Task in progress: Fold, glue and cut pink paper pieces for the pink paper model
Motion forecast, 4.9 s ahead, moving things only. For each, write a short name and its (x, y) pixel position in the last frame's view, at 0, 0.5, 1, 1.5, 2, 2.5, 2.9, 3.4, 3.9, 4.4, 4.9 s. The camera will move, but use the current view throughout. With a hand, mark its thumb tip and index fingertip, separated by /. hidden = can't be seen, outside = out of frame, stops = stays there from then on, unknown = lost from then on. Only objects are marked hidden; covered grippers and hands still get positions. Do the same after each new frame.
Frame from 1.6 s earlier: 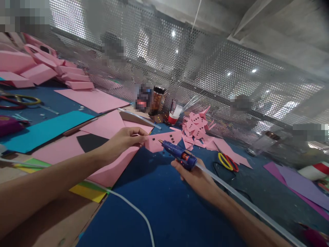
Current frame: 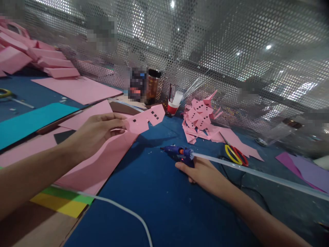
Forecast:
blue hot glue gun: (180, 154) (182, 154) (183, 161) (175, 170) (175, 169) (175, 171) (174, 170) (174, 169) (174, 170) (176, 167) (175, 168)
notched pink paper piece with black squares: (146, 119) (148, 120) (154, 130) (159, 140) stops
left hand: (128, 122)/(128, 123) (131, 122)/(130, 125) (137, 131)/(138, 134) (142, 138)/(142, 140) stops
right hand: (178, 163)/(181, 168) (178, 164)/(182, 170) (177, 170)/(184, 172) (180, 175)/(176, 171) (182, 175)/(176, 170) (181, 176)/(176, 173) (181, 177)/(175, 173) (182, 176)/(176, 172) (181, 177)/(176, 173) (182, 174)/(177, 170) (182, 175)/(177, 171)

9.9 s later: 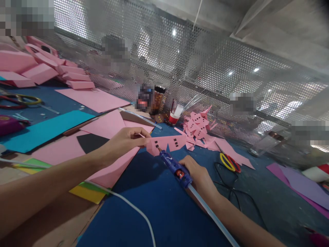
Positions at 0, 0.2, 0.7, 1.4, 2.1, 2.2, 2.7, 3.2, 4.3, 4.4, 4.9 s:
blue hot glue gun: (177, 169) (176, 170) (177, 170) (177, 169) (177, 169) (177, 169) (178, 168) (179, 166) (189, 159) stops
notched pink paper piece with black squares: (166, 143) (166, 143) (166, 143) (165, 141) (165, 141) (165, 141) (165, 141) (165, 141) (154, 125) stops
left hand: (152, 140)/(151, 142) (151, 141)/(150, 143) (152, 141)/(150, 143) (151, 140)/(150, 141) (152, 140)/(150, 142) (151, 140)/(150, 142) (151, 140)/(150, 141) (152, 139)/(150, 140) (141, 126)/(141, 126) stops
right hand: (182, 176)/(178, 171) (182, 176)/(177, 171) (183, 177)/(178, 172) (183, 176)/(179, 172) (182, 174)/(180, 173) (182, 174)/(181, 173) (183, 174)/(182, 173) (182, 173)/(182, 171) (186, 166)/(188, 172) (186, 166)/(188, 171) (186, 167)/(189, 175)

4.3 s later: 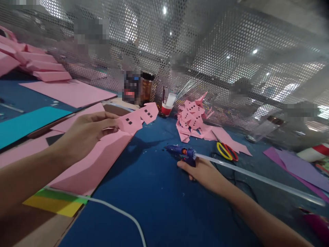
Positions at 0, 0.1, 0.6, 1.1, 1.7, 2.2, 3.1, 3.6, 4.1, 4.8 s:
blue hot glue gun: (182, 153) (182, 153) (181, 154) (183, 152) (178, 162) (173, 166) (172, 168) stops
notched pink paper piece with black squares: (139, 118) (140, 119) (141, 120) (142, 121) (151, 137) (154, 139) stops
left hand: (122, 121)/(123, 120) (122, 121)/(123, 120) (124, 122)/(125, 122) (125, 124)/(125, 127) (135, 137)/(135, 138) (137, 138)/(136, 140) stops
right hand: (179, 161)/(182, 166) (179, 161)/(182, 166) (179, 162)/(184, 170) (179, 161)/(182, 166) (172, 172)/(179, 172) (175, 174)/(172, 169) stops

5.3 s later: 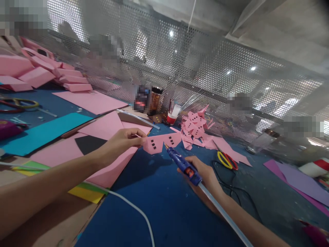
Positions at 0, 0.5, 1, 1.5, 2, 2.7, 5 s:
blue hot glue gun: (185, 167) (217, 167) (246, 170) (240, 175) (242, 180) hidden (247, 177)
notched pink paper piece with black squares: (162, 142) (163, 139) (165, 146) (165, 148) (167, 148) (183, 154) (201, 119)
left hand: (148, 140)/(148, 141) (149, 140)/(149, 142) (155, 145)/(152, 145) (154, 146)/(151, 145) (155, 146)/(154, 145) (176, 147)/(173, 147) (171, 143)/(169, 142)
right hand: (186, 173)/(182, 164) (223, 178)/(222, 165) (253, 182)/(257, 174) (248, 187)/(251, 179) (254, 189)/(255, 180) (209, 152)/(204, 154) (210, 115)/(211, 113)

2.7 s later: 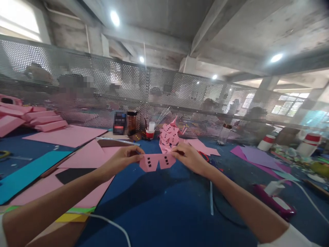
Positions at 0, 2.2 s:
notched pink paper piece with black squares: (158, 161) (177, 128)
right hand: (172, 153)/(171, 155) (180, 123)/(181, 122)

